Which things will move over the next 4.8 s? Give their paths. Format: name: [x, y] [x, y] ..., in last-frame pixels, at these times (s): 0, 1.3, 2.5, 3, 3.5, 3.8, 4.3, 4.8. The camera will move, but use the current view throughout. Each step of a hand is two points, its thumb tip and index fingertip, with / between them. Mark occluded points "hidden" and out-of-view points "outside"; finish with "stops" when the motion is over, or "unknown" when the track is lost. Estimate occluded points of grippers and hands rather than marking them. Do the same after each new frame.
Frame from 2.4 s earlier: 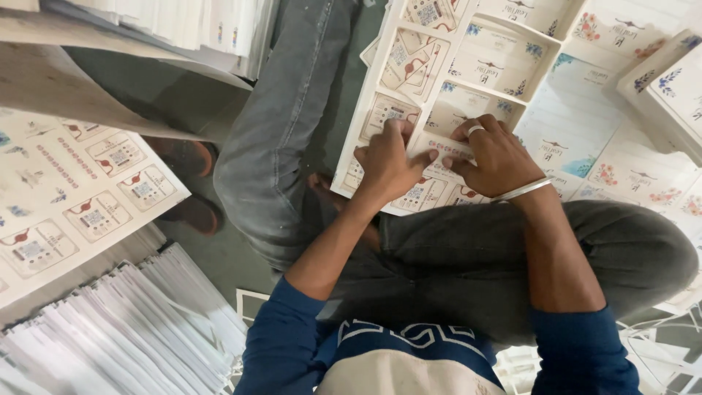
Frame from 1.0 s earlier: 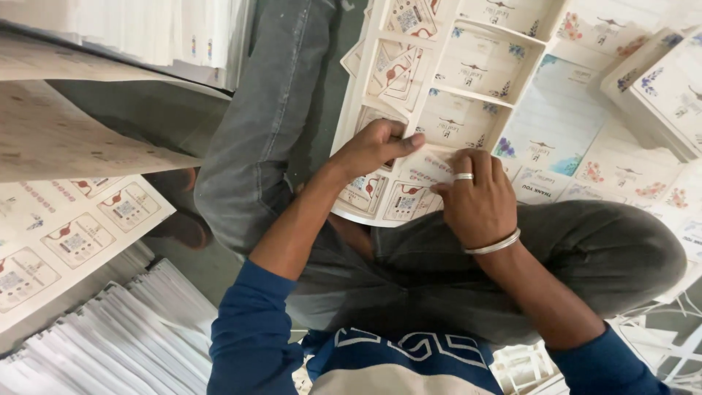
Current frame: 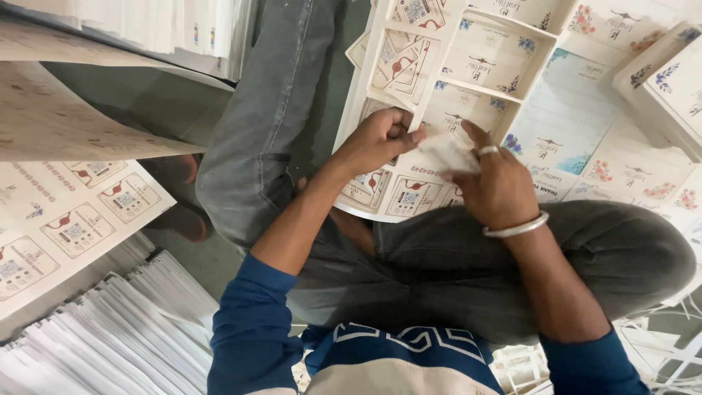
large stack of die-cut printed sheets: [576, 82] [588, 82] [581, 84] [579, 75] [623, 122] stops
stack of narrow bookmark cards: [452, 159] [483, 163] [445, 170] [451, 181] outside outside [701, 237] outside
left hand: [425, 137]/[419, 135] [412, 178]/[430, 161] [428, 132]/[424, 129] [424, 121]/[419, 130] [445, 142]/[421, 129] [627, 214]/[658, 135] [650, 230]/outside outside
right hand: [444, 172]/[465, 133] [466, 176]/[475, 153] [439, 183]/[455, 154] [458, 192]/[454, 173] outside outside [686, 248]/outside outside

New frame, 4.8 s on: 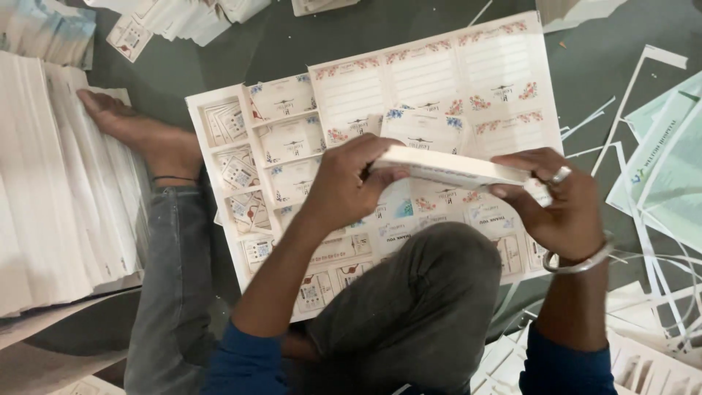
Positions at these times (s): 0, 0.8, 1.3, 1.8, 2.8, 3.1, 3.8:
stack of narrow bookmark cards: [461, 172] outside hidden hidden hidden hidden hidden
stack of blue floral cards: [422, 132] [422, 132] [422, 132] [400, 171] [418, 161] [411, 156] [418, 46]
left hand: [406, 173]/[405, 152] [291, 176]/[294, 168] [386, 160]/[359, 144] [386, 187]/[365, 138] [412, 191]/[381, 131] [400, 195]/[379, 131] [273, 151]/[277, 137]
right hand: [486, 192]/[499, 158] outside [431, 144]/[427, 111] [408, 203]/[414, 156] [416, 188]/[432, 135] [416, 185]/[433, 136] [436, 53]/[436, 46]

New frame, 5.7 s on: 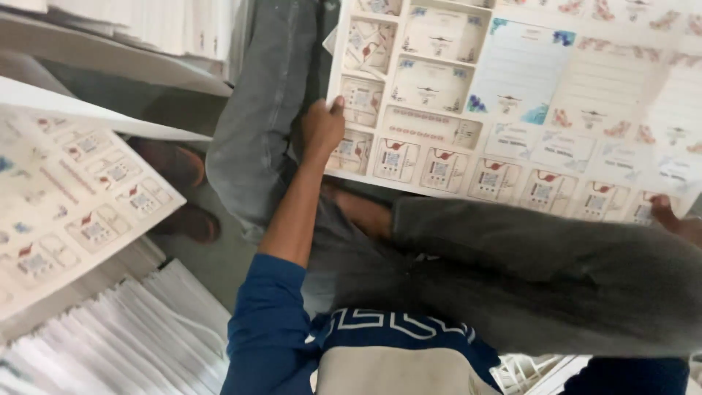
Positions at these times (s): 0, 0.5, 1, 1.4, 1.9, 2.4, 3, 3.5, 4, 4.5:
large stack of die-cut printed sheets: [543, 55] [536, 70] [499, 78] [499, 78] [499, 78] [499, 78] [499, 78] [501, 84] [501, 86] [511, 89]
stack of square QR code cards: [396, 160] [396, 160] [396, 160] [396, 160] [396, 160] [396, 160] [396, 160] [370, 174] [368, 174] [444, 169]
left hand: [342, 102]/[330, 115] [337, 88]/[329, 100] [336, 142]/[328, 120] [361, 172]/[354, 144] [369, 162]/[354, 151] [376, 163]/[367, 157] [366, 157]/[370, 163] [368, 158]/[372, 160] [366, 156]/[369, 159] [364, 156]/[363, 154]

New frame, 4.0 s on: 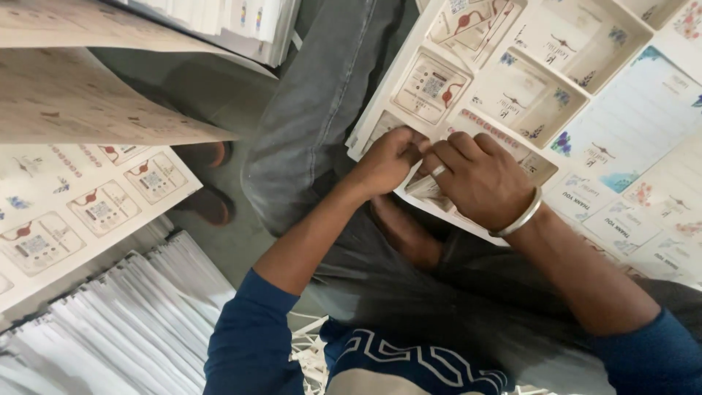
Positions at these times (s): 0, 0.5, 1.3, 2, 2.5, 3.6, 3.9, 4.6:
large stack of die-cut printed sheets: [642, 104] [656, 112] [646, 96] [646, 96] [646, 96] [649, 109] [644, 105] [647, 101]
stack of square QR code cards: [435, 179] [541, 202] outside outside stops
stack of square QR code cards: [499, 202] [499, 202] [499, 202] [499, 202] [499, 202] [490, 208] [493, 211] [486, 211]
left hand: [426, 146]/[427, 148] [427, 147]/[423, 142] [465, 198]/[466, 157] [473, 171]/[463, 169] [478, 192]/[466, 177] [465, 200]/[478, 194] [467, 201]/[480, 191] [462, 203]/[486, 183]
right hand: [440, 185]/[432, 157] [534, 216]/[549, 187] [686, 129]/outside [491, 211]/[489, 170] [487, 213]/[484, 175] [506, 217]/[484, 193] [506, 220]/[482, 199] [493, 218]/[475, 200]

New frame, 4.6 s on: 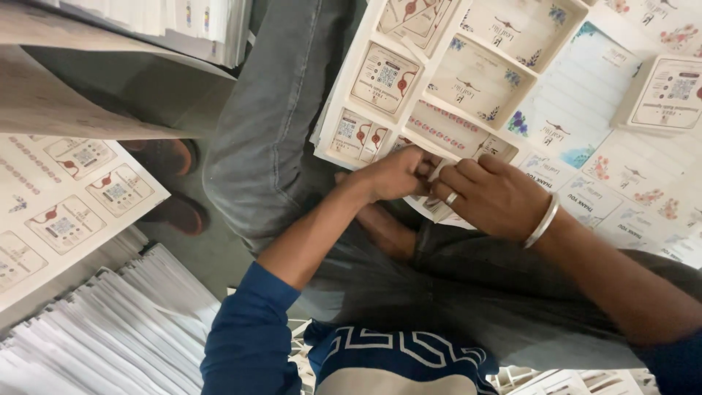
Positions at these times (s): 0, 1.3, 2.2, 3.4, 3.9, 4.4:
large stack of die-cut printed sheets: [592, 77] outside stops
stack of square QR code cards: [667, 94] [667, 94] [695, 86] [668, 69] [692, 70] outside
stack of square QR code cards: [448, 195] [694, 76] outside [685, 59] outside outside
left hand: [430, 190]/[452, 168] [601, 110]/[583, 75] [685, 94]/outside [641, 84]/[685, 14] [633, 93]/[651, 28] outside
right hand: [458, 202]/[440, 185] [689, 108]/[694, 36] [664, 111]/outside [671, 104]/outside [687, 109]/outside [683, 114]/outside

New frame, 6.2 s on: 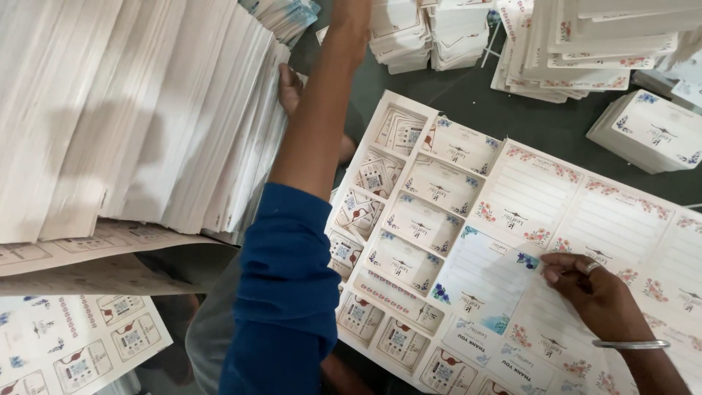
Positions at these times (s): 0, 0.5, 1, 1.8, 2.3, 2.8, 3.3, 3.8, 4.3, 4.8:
stack of pink floral lined cards: [523, 195] [523, 195] [523, 195] [523, 195] [523, 195] [528, 196] [541, 204] [534, 204] [521, 224] hidden
right hand: [554, 278]/[547, 265] [554, 274]/[548, 262] [544, 272]/[542, 262] [532, 180]/[539, 161] [531, 165]/[539, 158] [536, 158]/[540, 160] [545, 153]/[568, 183] [519, 208]/[552, 180] [517, 240]/[542, 227] unknown

